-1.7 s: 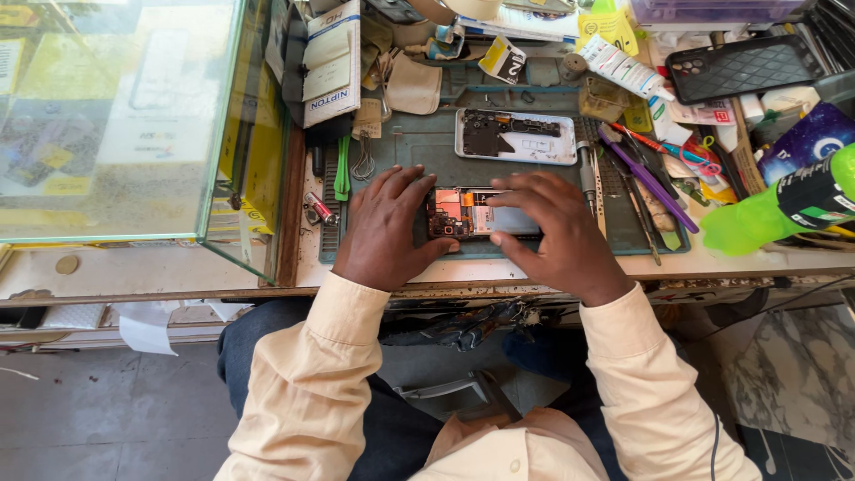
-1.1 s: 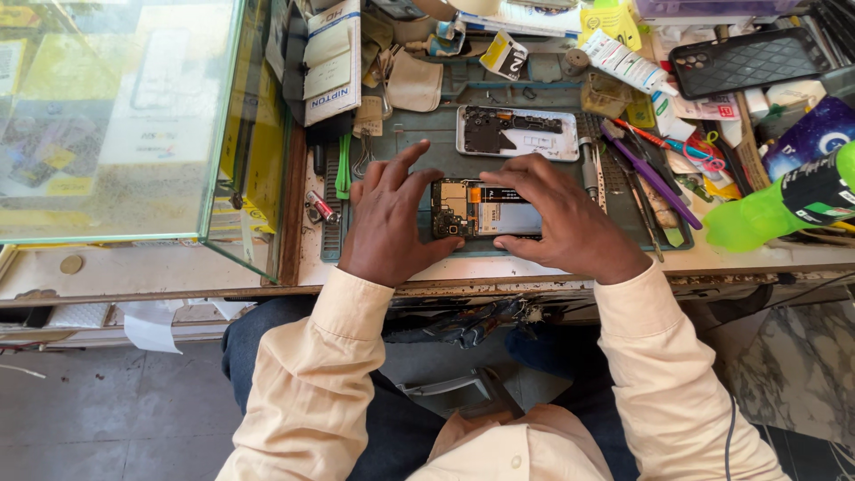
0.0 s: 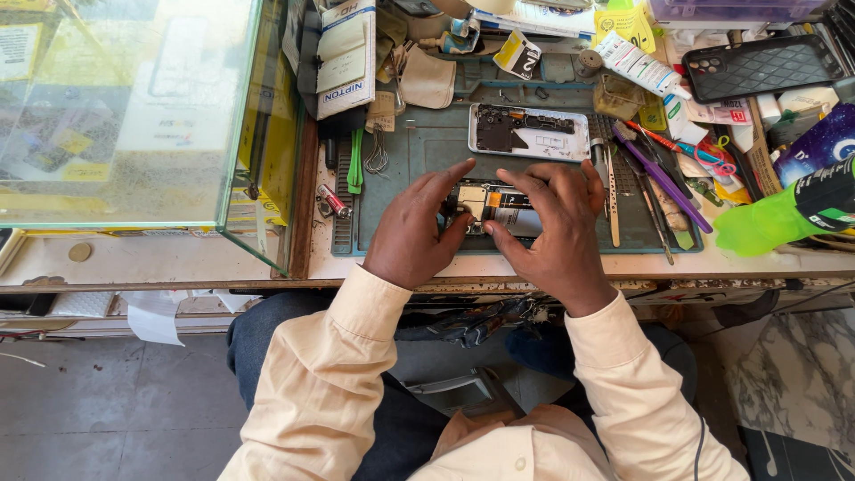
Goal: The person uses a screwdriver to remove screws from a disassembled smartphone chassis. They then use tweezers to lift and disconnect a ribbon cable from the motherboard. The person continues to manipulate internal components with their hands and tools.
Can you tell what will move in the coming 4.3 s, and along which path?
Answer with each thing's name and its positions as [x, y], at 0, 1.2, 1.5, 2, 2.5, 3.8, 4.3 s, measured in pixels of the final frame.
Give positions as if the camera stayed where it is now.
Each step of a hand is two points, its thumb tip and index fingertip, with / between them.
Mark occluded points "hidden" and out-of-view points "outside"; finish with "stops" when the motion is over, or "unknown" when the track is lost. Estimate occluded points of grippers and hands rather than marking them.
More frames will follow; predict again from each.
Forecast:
left hand: [464, 219]/[470, 158] [474, 226]/[478, 174] stops

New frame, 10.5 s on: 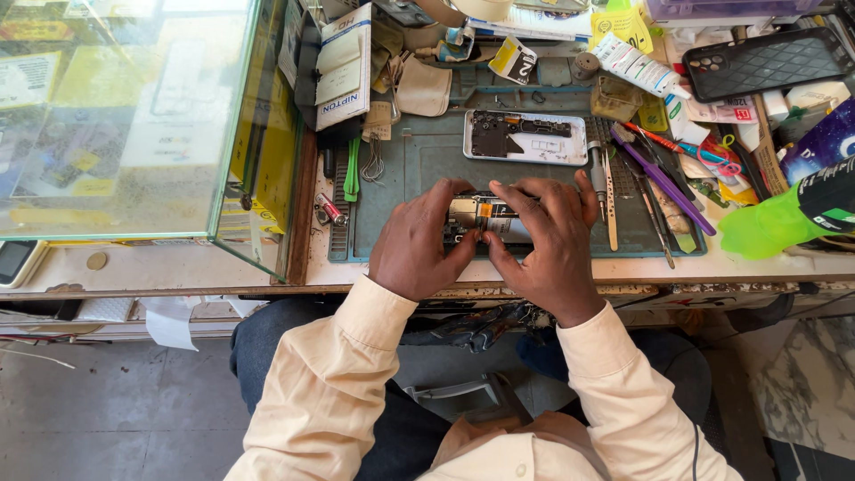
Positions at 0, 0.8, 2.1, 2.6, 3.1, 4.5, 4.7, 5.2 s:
flat silver metal tweezers: [609, 195] [609, 195] [609, 195] [609, 195] [619, 195] [653, 241] [665, 222] [587, 184]
left hand: [472, 233]/[468, 189] [471, 229]/[466, 190] [450, 225]/[464, 178] [450, 223]/[452, 180] [450, 224]/[447, 176] [434, 219]/[439, 180] [437, 219]/[443, 187] [441, 220]/[440, 192]
right hand: [490, 235]/[495, 184] [491, 233]/[494, 183] [498, 229]/[502, 186] [537, 217]/[536, 194] [609, 230]/[621, 198] [666, 223]/[642, 209] [649, 217]/[649, 195] [568, 209]/[598, 177]

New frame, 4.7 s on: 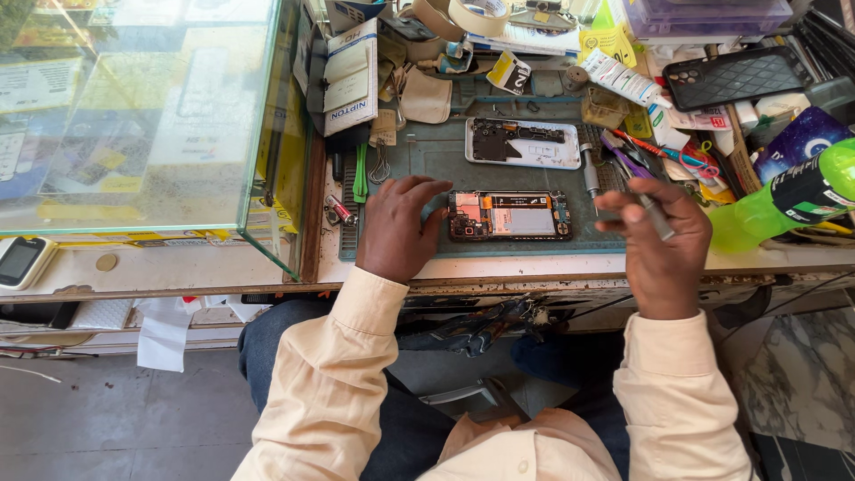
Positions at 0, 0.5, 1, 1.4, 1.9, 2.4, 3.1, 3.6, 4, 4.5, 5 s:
flat silver metal tweezers: [648, 207] [581, 173] [525, 185] [510, 187] [525, 186] [530, 180] [521, 183] [530, 182] [527, 183] [534, 181] [621, 158]
left hand: [441, 212]/[446, 183] [444, 214]/[444, 187] [442, 213]/[452, 204] [443, 216]/[452, 204] [447, 217]/[453, 206] [460, 223]/[454, 202] [469, 240]/[456, 200] [468, 241]/[456, 201] [468, 242]/[455, 202] [468, 243]/[456, 200] [469, 246]/[456, 172]
right hand: [634, 205]/[632, 186] [563, 198]/[588, 169] [500, 200]/[513, 186] [486, 203]/[500, 193] [496, 198]/[507, 190] [500, 185]/[518, 179] [495, 188]/[509, 186] [501, 185]/[515, 181] [496, 187]/[509, 183] [500, 185]/[514, 181] [597, 174]/[616, 158]

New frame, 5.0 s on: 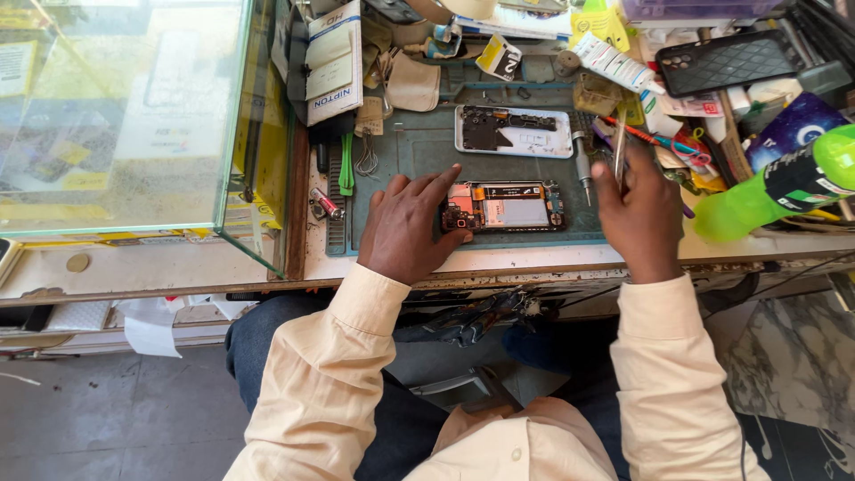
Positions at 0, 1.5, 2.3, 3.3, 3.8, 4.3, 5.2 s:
opened smartphone chassis with exposed board and battery: [502, 207] [525, 201] [530, 208] [527, 206] [529, 207] [529, 204] [507, 181]
left hand: [465, 240]/[452, 164] [486, 234]/[489, 148] [488, 239]/[501, 162] [489, 239]/[500, 157] [490, 239]/[503, 159] [521, 233]/[498, 142] [515, 181]/[512, 139]
right hand: [595, 166]/[613, 150] [518, 208]/[521, 173] [522, 210]/[530, 190] [523, 206]/[528, 185] [523, 204]/[528, 188] [522, 206]/[525, 180] [532, 188]/[532, 165]

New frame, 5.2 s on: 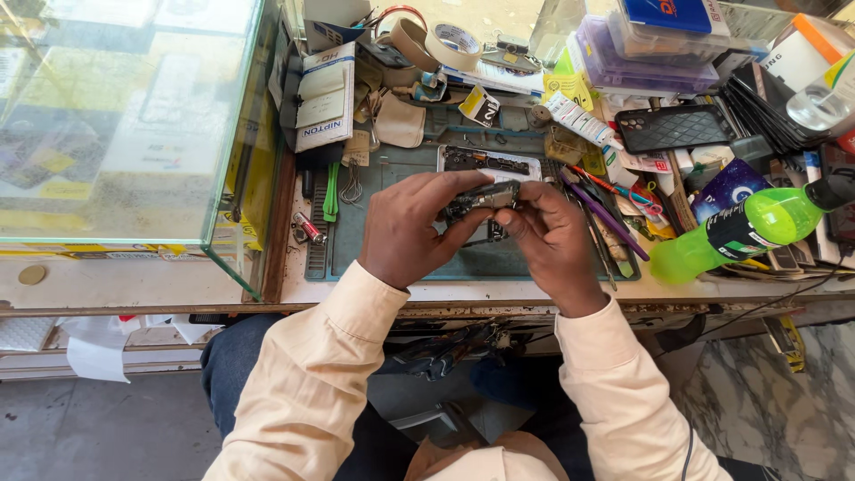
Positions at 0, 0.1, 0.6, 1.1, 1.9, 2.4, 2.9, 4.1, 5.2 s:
opened smartphone chassis with exposed board and battery: [481, 211] [482, 211] [501, 200] [507, 198] [509, 199] [513, 194] [518, 197] [509, 190] [482, 204]
left hand: [490, 211]/[488, 174] [488, 209]/[486, 168] [496, 209]/[489, 175] [505, 202]/[501, 186] [508, 202]/[500, 191] [512, 200]/[502, 190] [516, 208]/[509, 195] [511, 199]/[499, 183] [488, 197]/[478, 177]
right hand: [503, 218]/[503, 197] [502, 218]/[502, 200] [513, 212]/[515, 198] [518, 210]/[516, 196] [522, 207]/[520, 197] [523, 204]/[523, 196] [530, 209]/[531, 199] [513, 221]/[514, 203] [501, 230]/[511, 199]

